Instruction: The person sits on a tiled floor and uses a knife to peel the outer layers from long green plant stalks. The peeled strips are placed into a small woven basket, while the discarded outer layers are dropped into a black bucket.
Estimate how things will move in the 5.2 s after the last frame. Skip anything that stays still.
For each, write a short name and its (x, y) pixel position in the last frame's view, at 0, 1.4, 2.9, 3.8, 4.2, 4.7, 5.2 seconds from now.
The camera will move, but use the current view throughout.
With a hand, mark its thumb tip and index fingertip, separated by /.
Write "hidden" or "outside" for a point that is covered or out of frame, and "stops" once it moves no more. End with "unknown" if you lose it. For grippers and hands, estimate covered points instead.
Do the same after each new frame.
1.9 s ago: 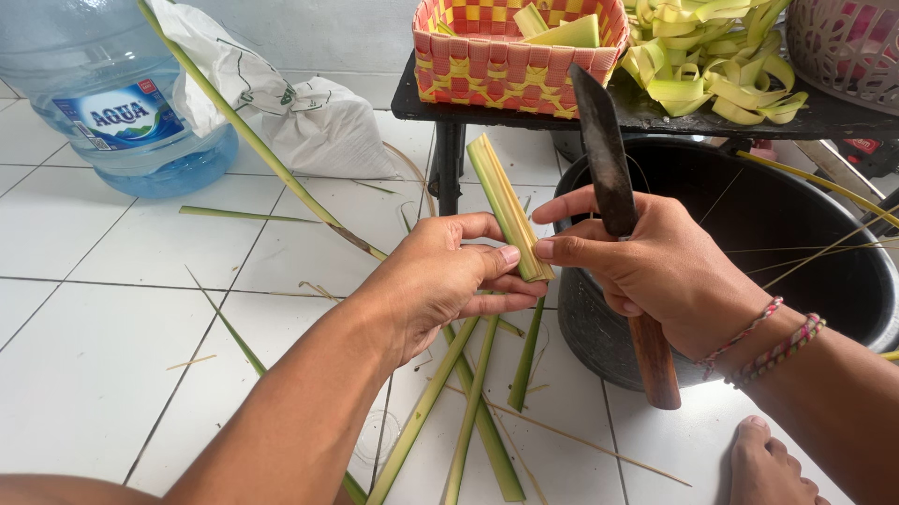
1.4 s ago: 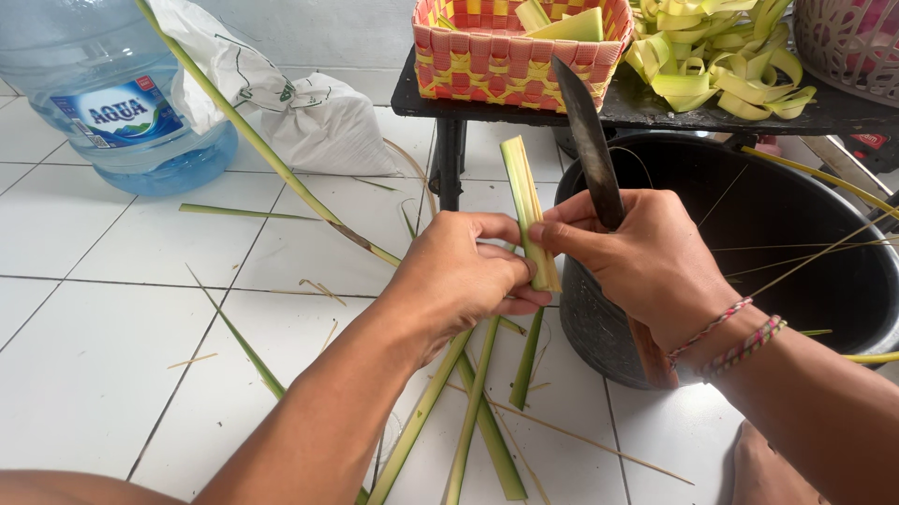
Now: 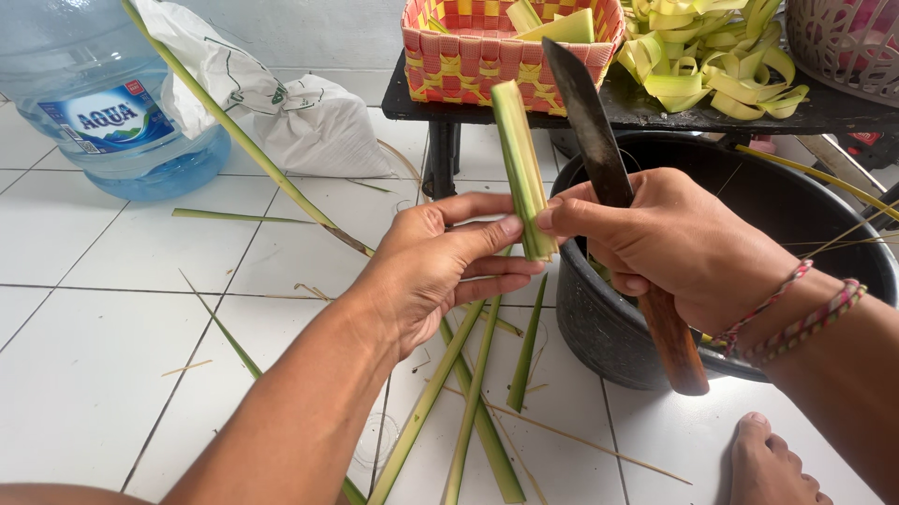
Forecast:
knife with wooden handle: (618, 203) (635, 182) (647, 188) (622, 226) (534, 199) (532, 184) (549, 187)
slit yellow-green palm leaf piece: (524, 171) (509, 169) (550, 184) (528, 168) (505, 169) (514, 137) (491, 126)
left hand: (517, 219)/(530, 213) (526, 209)/(531, 211) (537, 221)/(555, 221) (530, 199)/(553, 213) (521, 199)/(518, 208) (517, 185)/(512, 201) (510, 199)/(489, 189)
right hand: (554, 218)/(559, 244) (559, 222)/(561, 217) (577, 193)/(572, 201) (638, 128)/(539, 183) (553, 188)/(558, 267) (564, 193)/(559, 247) (586, 191)/(584, 258)

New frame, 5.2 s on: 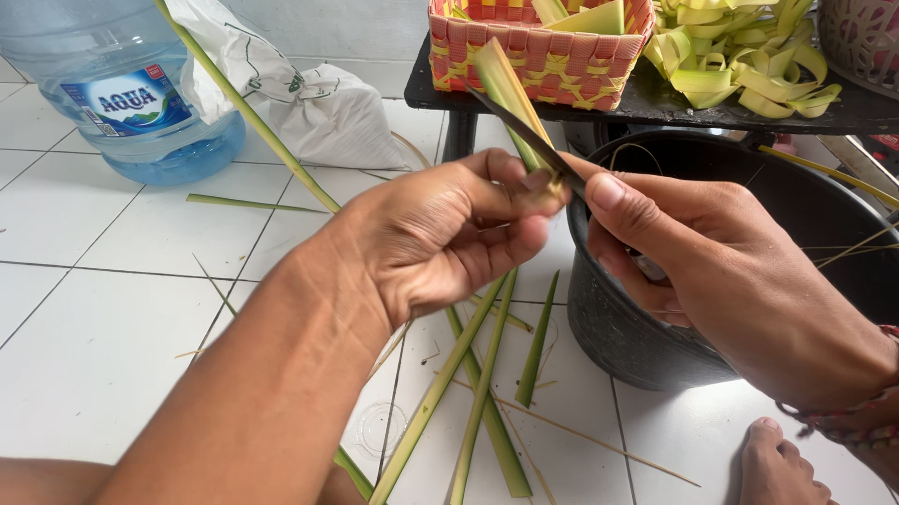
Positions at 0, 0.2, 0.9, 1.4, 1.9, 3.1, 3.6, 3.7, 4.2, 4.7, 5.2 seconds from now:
knife with wooden handle: (573, 180) (583, 185) (614, 145) (617, 163) (639, 69) (583, 114) (573, 131) (569, 133) (669, 223) (734, 155) (693, 264)
slit yellow-green palm leaf piece: (517, 115) (530, 137) (564, 86) (531, 86) (586, 48) (590, 131) (605, 159) (602, 161) (581, 85) (627, 141) (592, 156)
left hand: (532, 191)/(513, 179) (544, 200)/(565, 192) (580, 137)/(607, 154) (556, 178)/(569, 175) (600, 68)/(630, 108) (481, 36)/(519, 52) (507, 77)/(522, 84) (509, 86)/(520, 96) (477, 98)/(491, 110) (585, 214)/(607, 231) (577, 170)/(590, 201)
right hand: (612, 184)/(604, 253) (619, 179)/(613, 256) (651, 153)/(587, 171) (659, 168)/(608, 218) (682, 111)/(607, 90) (661, 187)/(592, 106) (645, 192)/(580, 125) (637, 198)/(578, 133) (639, 153)/(565, 149) (661, 129)/(671, 153) (651, 201)/(628, 218)

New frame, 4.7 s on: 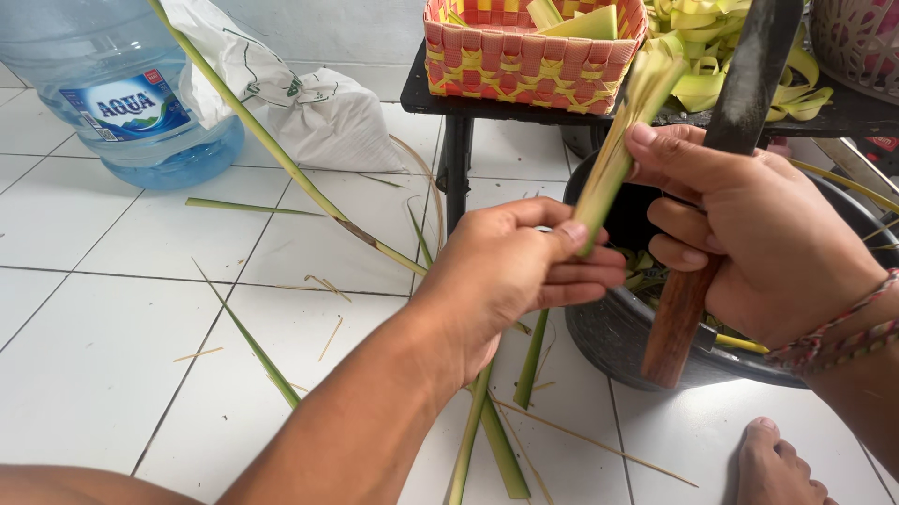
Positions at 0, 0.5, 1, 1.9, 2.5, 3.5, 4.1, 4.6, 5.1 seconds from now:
knife with wooden handle: (723, 161) (692, 264) (717, 204) (738, 187) (719, 195) (832, 231) (810, 134) (660, 6) (478, 236)
slit yellow-green palm leaf piece: (620, 147) (596, 157) (677, 184) (725, 176) (724, 190) (768, 158) (680, 161) outside hidden
left hand: (579, 219)/(602, 236) (572, 176)/(585, 206) (630, 190)/(633, 193) (670, 191)/(662, 207) (652, 171)/(649, 185) (655, 193)/(670, 195) (658, 156)/(637, 131) (379, 62)/(413, 81) (497, 280)/(510, 279)
right hand: (653, 136)/(663, 159) (645, 206)/(622, 222) (681, 242)/(660, 176) (696, 228)/(721, 200) (688, 248)/(701, 237) (785, 158)/(731, 190) (713, 122)/(706, 155) outside (446, 227)/(446, 212)

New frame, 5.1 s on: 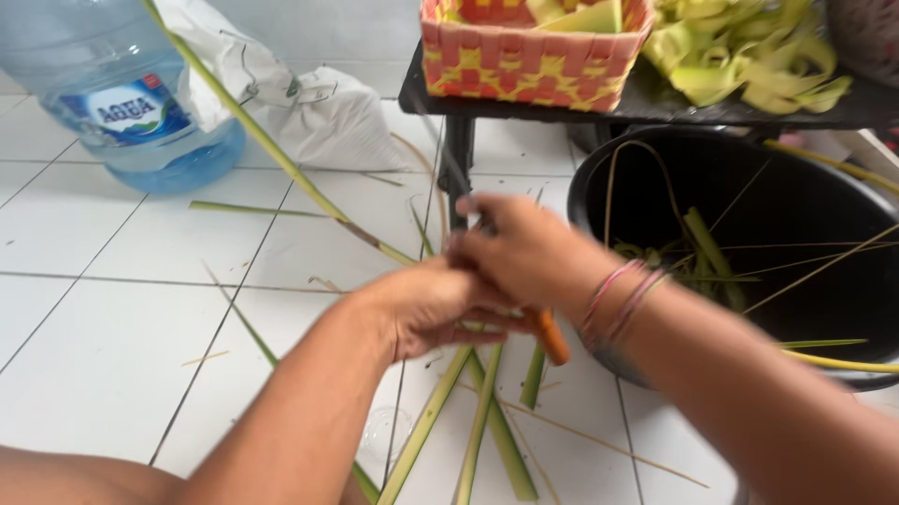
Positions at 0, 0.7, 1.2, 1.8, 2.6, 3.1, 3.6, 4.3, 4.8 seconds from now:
knife with wooden handle: (499, 252) (440, 350) (497, 390) stops
long tan bamboo strip: (440, 203) (440, 203) (440, 203) (449, 293) (442, 299) (523, 185) (596, 151) (577, 161) (566, 161)
left hand: (516, 292)/(528, 290) (468, 389)/(453, 389) (404, 381)/(396, 374) (507, 373)/(498, 385) (421, 250)/(433, 254) (570, 106)/(542, 130) (593, 149)/(588, 138) (546, 135)/(540, 130) (485, 148)/(489, 151)
right hand: (462, 239)/(461, 222) (465, 356)/(472, 354) (492, 360)/(492, 357) (488, 329)/(486, 332) (538, 450)/(525, 439) (541, 180)/(521, 180) (606, 146)/(583, 160) (585, 174)/(575, 184) (557, 174)/(558, 187)

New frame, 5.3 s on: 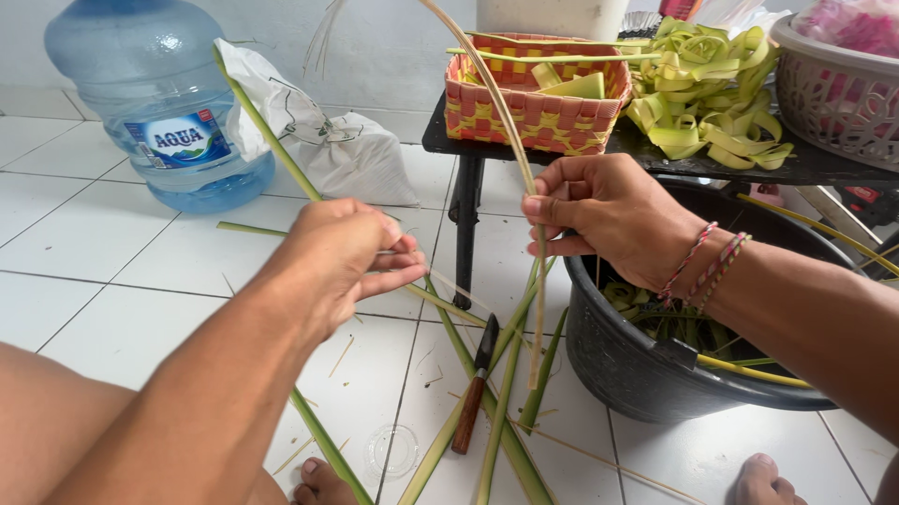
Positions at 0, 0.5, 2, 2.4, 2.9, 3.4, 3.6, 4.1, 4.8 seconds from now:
slit yellow-green palm leaf piece: (551, 58) (551, 58) (551, 58) (551, 58) (545, 63) (554, 35) (533, 7) outside outside
long tan bamboo strip: (531, 189) (492, 281) (398, 236) stops
thin bamboo sliver: (442, 281) (436, 200) (601, 184) (643, 270) (778, 289) (810, 273) (825, 266) (872, 241) (886, 200)
left hand: (391, 237)/(394, 230) (414, 192)/(409, 184) (570, 152)/(590, 138) (576, 115)/(621, 126) (563, 152)/(588, 162) (517, 132)/(542, 143) (517, 63)/(525, 81) outside outside
right hand: (530, 203)/(537, 209) (493, 209)/(478, 223) (610, 185)/(604, 230) (635, 104)/(595, 124) (642, 74)/(654, 91) (595, 51)/(593, 41) (601, 15)/(600, 9) outside outside/(634, 15)

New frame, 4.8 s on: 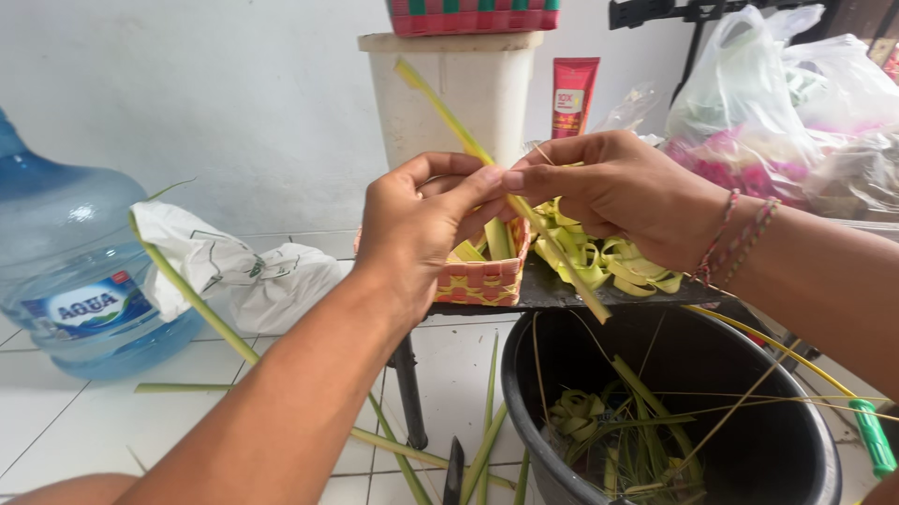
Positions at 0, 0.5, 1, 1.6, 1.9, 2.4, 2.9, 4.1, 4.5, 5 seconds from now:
slit yellow-green palm leaf piece: (503, 185) (488, 154) (459, 202) (426, 194) (503, 245) (544, 267) (547, 260) (527, 228) (524, 234) (501, 231)
narrow yellow-green palm leaf strip: (455, 224) (455, 224) (455, 224) (457, 181) (490, 194) (510, 206) (509, 206) (537, 166) stops
thin bamboo sliver: (766, 372) (784, 354) (778, 370) (774, 355) (557, 168) (547, 179) (550, 182) (586, 138) (587, 133) (702, 255)
left hand: (489, 171)/(483, 169) (475, 130)/(466, 145) (443, 170)/(406, 170) (408, 149)/(423, 185) (483, 171)/(495, 196) (507, 166)/(523, 201) (511, 170)/(518, 200) (520, 153)/(526, 170) (525, 148)/(528, 167) (525, 142)/(528, 159)
right hand: (521, 177)/(519, 199) (511, 174)/(518, 188) (503, 156)/(499, 166) (516, 184)/(494, 184) (506, 183)/(503, 181) (516, 212)/(533, 198) (527, 204)/(527, 195) (533, 173)/(535, 165) (535, 173)/(538, 161) (541, 152)/(539, 154)

